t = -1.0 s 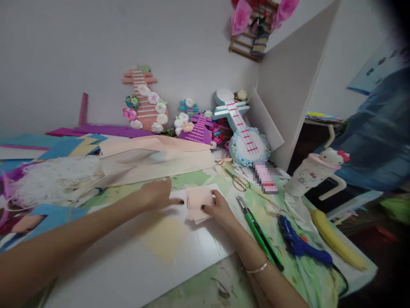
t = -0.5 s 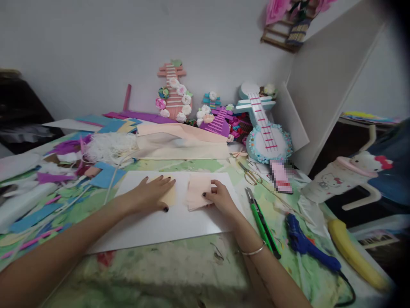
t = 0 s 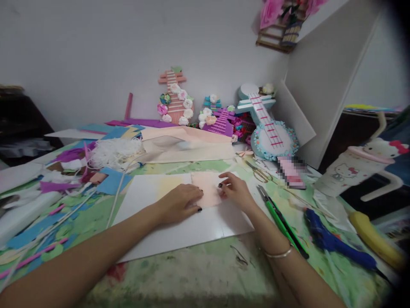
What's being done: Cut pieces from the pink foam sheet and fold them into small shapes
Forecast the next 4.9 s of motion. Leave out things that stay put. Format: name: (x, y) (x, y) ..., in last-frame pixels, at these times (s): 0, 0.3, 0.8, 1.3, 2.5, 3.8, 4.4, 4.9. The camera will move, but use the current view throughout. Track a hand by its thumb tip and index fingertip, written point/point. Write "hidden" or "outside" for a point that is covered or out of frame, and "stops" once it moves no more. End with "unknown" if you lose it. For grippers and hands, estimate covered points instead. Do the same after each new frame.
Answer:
stack of pink squares: (206, 187) (205, 184) (203, 180) (193, 180) (181, 182) stops
single pink square: hidden hidden hidden (218, 182) (204, 201) (203, 209) (204, 207) (203, 203)
left hand: (200, 206)/(204, 198) (201, 200)/(203, 199) (196, 197)/(199, 197) (195, 195)/(196, 197) (191, 208)/(197, 212) (198, 206)/(201, 209) (198, 212)/(201, 216) (195, 223)/(204, 222)
right hand: (220, 187)/(217, 180) (216, 198)/(210, 194) (217, 193)/(209, 193) (231, 176)/(229, 176) (218, 208)/(211, 211) (211, 207)/(204, 206) stops

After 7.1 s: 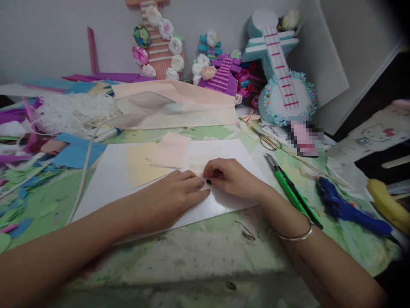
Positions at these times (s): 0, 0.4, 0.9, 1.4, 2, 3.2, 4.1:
left hand: (193, 200)/(210, 196) (192, 200)/(209, 196) (193, 201)/(210, 196) (192, 202)/(208, 196) (195, 186)/(201, 189) (195, 180)/(200, 174) (194, 180)/(195, 181)
right hand: (214, 179)/(206, 179) (218, 179)/(215, 178) (225, 178)/(223, 177) (216, 183)/(217, 178) (223, 178)/(215, 179) (216, 186)/(203, 193) (218, 190)/(205, 200)

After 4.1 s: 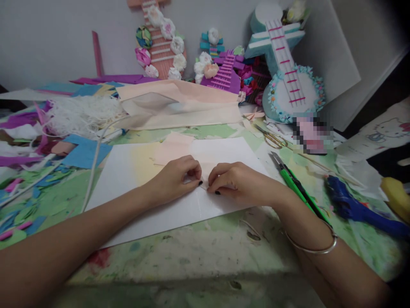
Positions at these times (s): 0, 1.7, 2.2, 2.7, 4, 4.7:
right hand: (222, 190)/(209, 200) (222, 195)/(211, 208) unknown

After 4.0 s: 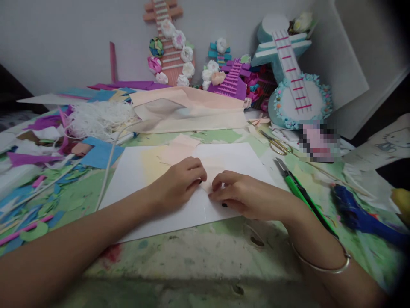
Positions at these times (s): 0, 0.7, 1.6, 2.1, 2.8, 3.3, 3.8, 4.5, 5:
single pink square: (209, 181) (210, 176) (210, 175) (210, 175) (213, 175) (216, 175) (218, 181) (219, 174) (212, 174)
right hand: (228, 200)/(218, 211) (221, 183)/(216, 180) (222, 182)/(216, 180) (222, 183)/(214, 179) (226, 180)/(221, 177) (234, 179)/(229, 175) (232, 173)/(221, 163) (228, 163)/(226, 158) (228, 168)/(225, 154)

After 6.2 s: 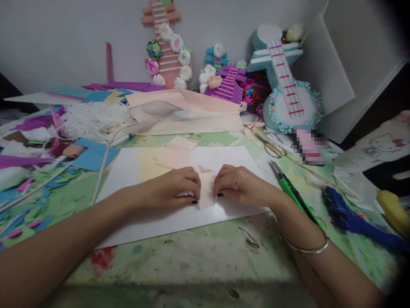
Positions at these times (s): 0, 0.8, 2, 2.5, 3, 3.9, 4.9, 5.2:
single pink square: (206, 188) (202, 191) (200, 190) (200, 191) (200, 190) (198, 185) stops
left hand: (195, 197)/(200, 204) (195, 191)/(199, 196) (192, 189)/(196, 192) (194, 198)/(196, 203) (181, 212)/(199, 203) (172, 222)/(197, 204) (170, 223)/(197, 208) (166, 221)/(198, 199)
right hand: (224, 191)/(215, 200) (215, 193)/(207, 194) (207, 195)/(205, 193) (209, 196)/(205, 194) (210, 197)/(205, 195) (209, 193)/(205, 191) (205, 195)/(204, 193) (205, 196)/(204, 195)

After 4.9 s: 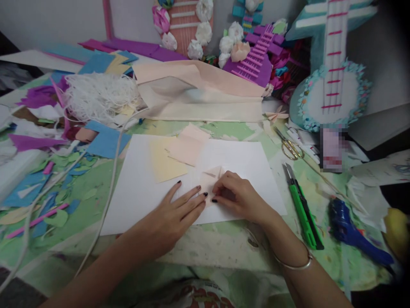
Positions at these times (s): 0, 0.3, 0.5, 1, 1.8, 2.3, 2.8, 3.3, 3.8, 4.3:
left hand: (182, 217)/(207, 206) (179, 215)/(208, 198) (176, 216)/(209, 200) (177, 216)/(208, 205) (186, 218)/(206, 202) (188, 220)/(210, 205) (191, 221)/(210, 209) (196, 223)/(211, 210) (199, 220)/(213, 210) (201, 221)/(212, 213)
right hand: (216, 196)/(215, 195) (215, 197)/(215, 197) (215, 197)/(215, 196) (214, 197)/(216, 196) (215, 198)/(215, 196) (214, 197)/(214, 196) (220, 196)/(218, 192) (221, 201)/(222, 203) (231, 200)/(228, 199) (222, 199)/(225, 200)

